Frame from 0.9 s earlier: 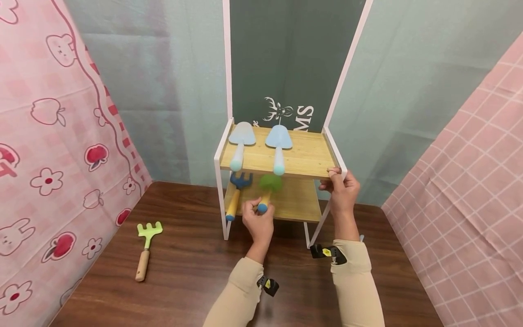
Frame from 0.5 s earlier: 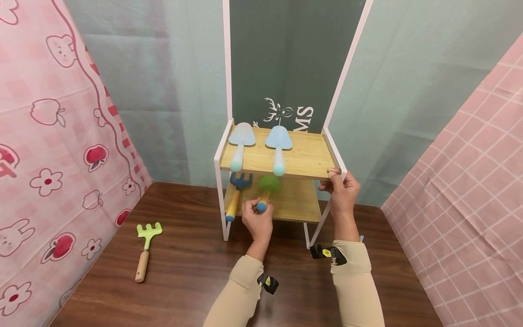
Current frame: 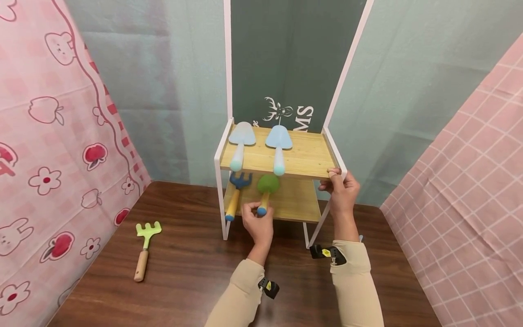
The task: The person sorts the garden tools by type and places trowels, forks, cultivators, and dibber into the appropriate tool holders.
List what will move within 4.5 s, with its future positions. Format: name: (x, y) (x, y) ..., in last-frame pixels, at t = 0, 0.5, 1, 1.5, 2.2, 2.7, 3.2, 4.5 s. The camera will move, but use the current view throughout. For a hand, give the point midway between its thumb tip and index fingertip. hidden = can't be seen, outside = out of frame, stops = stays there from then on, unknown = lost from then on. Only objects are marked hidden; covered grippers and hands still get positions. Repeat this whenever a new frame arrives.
green trowel with yellow handle: (266, 193) (268, 195) (268, 194) (269, 192) (269, 194) (268, 196) (269, 199) (277, 216)
left hand: (271, 207) (273, 215) (275, 216) (274, 214) (273, 217) (271, 221) (269, 228) (261, 258)

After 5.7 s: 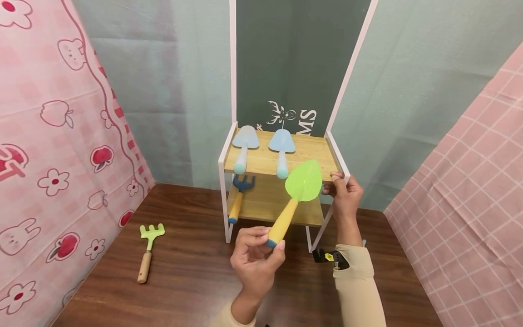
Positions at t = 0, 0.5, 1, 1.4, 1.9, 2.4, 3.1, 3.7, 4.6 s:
green trowel with yellow handle: (294, 201) (301, 189) (305, 176) (309, 169) (311, 163) (314, 159) (314, 157) stops
left hand: (280, 245) (294, 226) (305, 208) (312, 199) (316, 188) (325, 182) (331, 175) stops

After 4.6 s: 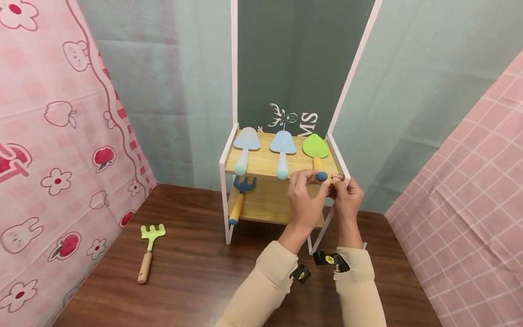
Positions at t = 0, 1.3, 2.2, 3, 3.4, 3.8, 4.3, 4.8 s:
left hand: (331, 178) (322, 231) (292, 255) (266, 257) (253, 257) (232, 253) (211, 254) (195, 256)

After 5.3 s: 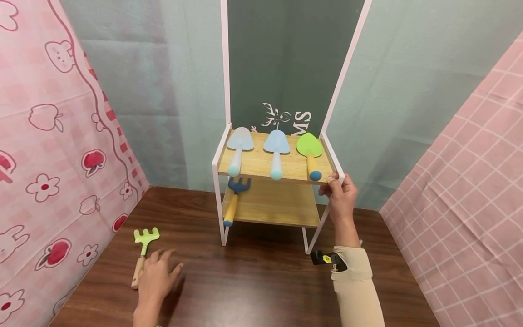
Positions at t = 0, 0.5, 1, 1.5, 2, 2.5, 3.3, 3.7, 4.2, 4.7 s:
left hand: (180, 261) (165, 267) (151, 270) (141, 274) (144, 279) (141, 281) (134, 280) (135, 275) stops

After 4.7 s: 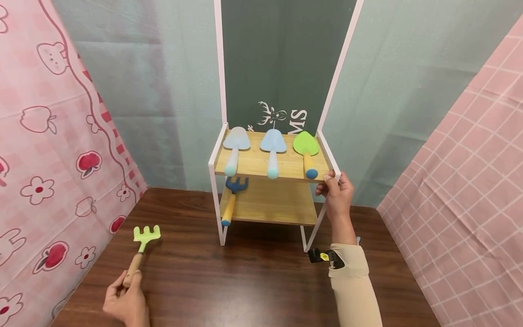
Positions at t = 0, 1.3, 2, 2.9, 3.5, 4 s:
green hand rake with wooden handle: (139, 254) (157, 249) (166, 247) (181, 244) (194, 241) (203, 238)
left hand: (132, 274) (148, 277) (155, 276) (170, 273) (184, 272) (194, 269)

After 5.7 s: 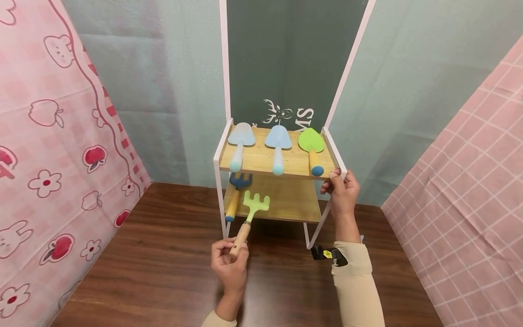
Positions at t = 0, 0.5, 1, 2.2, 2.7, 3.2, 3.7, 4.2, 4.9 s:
green hand rake with wooden handle: (248, 223) (257, 218) (264, 208) (267, 196) stops
left hand: (242, 250) (255, 242) (265, 230) (271, 211) (275, 216) (278, 221) (277, 217) (279, 214) (269, 218)
right hand: (340, 174) (340, 174) (340, 174) (340, 174) (340, 174) (341, 174) (340, 174) (340, 172) (343, 191)

